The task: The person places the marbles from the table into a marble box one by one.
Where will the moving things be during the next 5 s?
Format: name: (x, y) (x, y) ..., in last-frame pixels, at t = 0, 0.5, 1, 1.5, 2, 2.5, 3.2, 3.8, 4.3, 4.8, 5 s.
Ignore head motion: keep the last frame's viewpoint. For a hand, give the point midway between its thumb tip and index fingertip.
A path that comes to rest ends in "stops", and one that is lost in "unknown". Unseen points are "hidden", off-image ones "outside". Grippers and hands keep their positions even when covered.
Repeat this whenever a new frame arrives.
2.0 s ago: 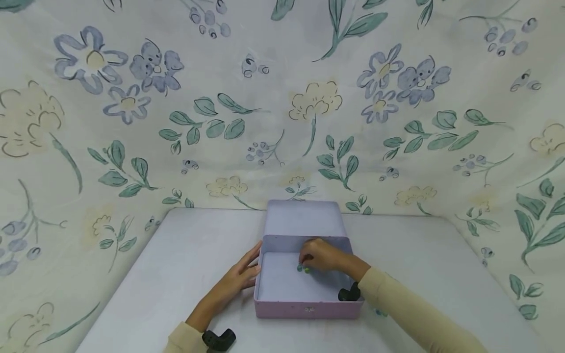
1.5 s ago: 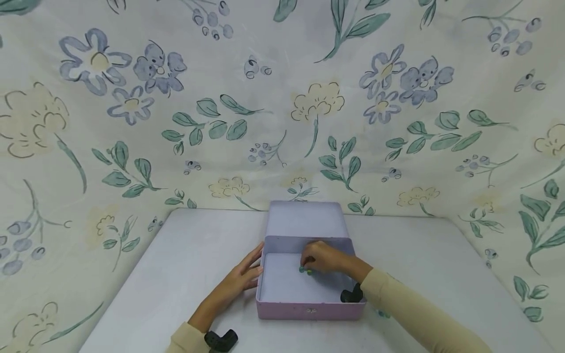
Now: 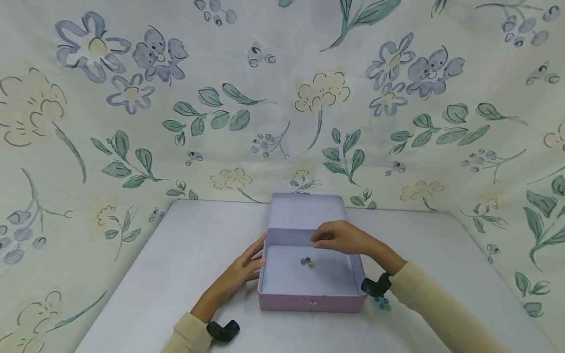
dark blue marble: hidden (384, 285) (384, 285) (384, 285) (384, 285) (384, 285) (384, 286) (384, 285) (385, 281) (385, 275) (383, 272)
right hand: (298, 243) (334, 244) (358, 257) (366, 268) (368, 278) (367, 281) (367, 284) (368, 282) (369, 279) (369, 274) (367, 272)

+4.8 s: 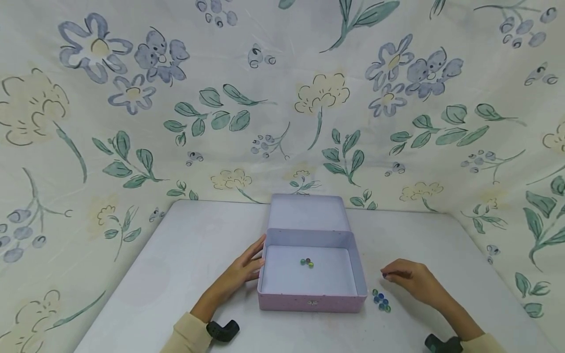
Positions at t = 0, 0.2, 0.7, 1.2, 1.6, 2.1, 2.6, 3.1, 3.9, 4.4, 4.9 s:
dark blue marble: (385, 276) (383, 273) (377, 267) (365, 256) (348, 249) (331, 246) (316, 241) (305, 245) (298, 251) (298, 254) (301, 259)
right hand: (368, 274) (367, 272) (361, 265) (349, 255) (333, 249) (315, 246) (301, 242) (291, 246) (283, 251) (284, 255) (287, 259)

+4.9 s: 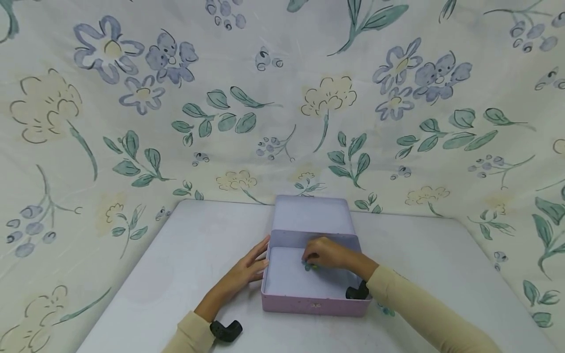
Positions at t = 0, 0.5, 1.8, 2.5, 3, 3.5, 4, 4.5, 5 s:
right hand: (291, 260) (291, 262) (294, 242) (351, 250) (371, 272) (366, 286) (360, 296) (360, 296) (360, 289)

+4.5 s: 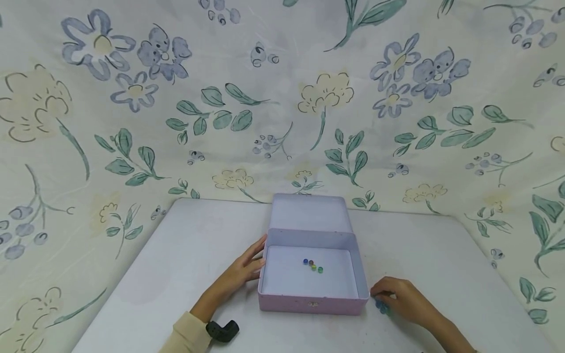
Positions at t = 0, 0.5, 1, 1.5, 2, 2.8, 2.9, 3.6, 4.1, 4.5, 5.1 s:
green glass marble: (375, 295) (374, 291) (374, 277) (365, 260) (348, 251) (316, 242) (313, 239) (301, 241) (299, 245) (299, 244) (300, 259)
right hand: (358, 295) (358, 288) (360, 275) (351, 259) (332, 251) (303, 243) (299, 241) (287, 244) (284, 248) (284, 246) (284, 260)

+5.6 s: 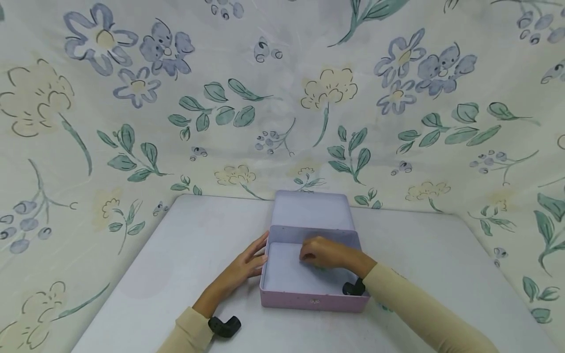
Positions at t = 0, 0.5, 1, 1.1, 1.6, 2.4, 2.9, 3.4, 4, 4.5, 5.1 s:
right hand: (288, 261) (289, 262) (288, 241) (289, 237) (313, 237) (359, 257) (367, 280) (366, 289) (365, 292) stops

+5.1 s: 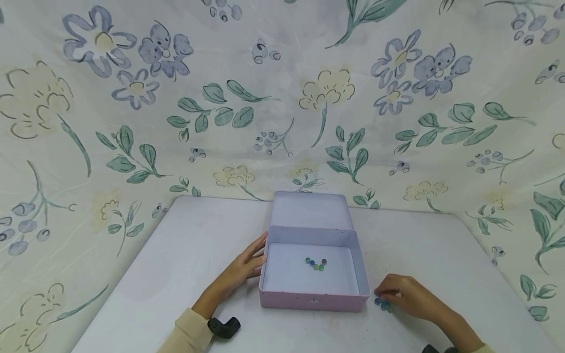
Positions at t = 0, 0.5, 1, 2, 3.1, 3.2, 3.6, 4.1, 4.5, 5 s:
blue glass marble: (380, 295) (380, 295) (379, 290) (370, 263) (318, 246) (317, 247) (314, 245) (313, 249) (313, 253) (314, 256)
right hand: (361, 295) (362, 295) (364, 289) (355, 263) (302, 246) (301, 247) (298, 245) (299, 249) (297, 254) (299, 257)

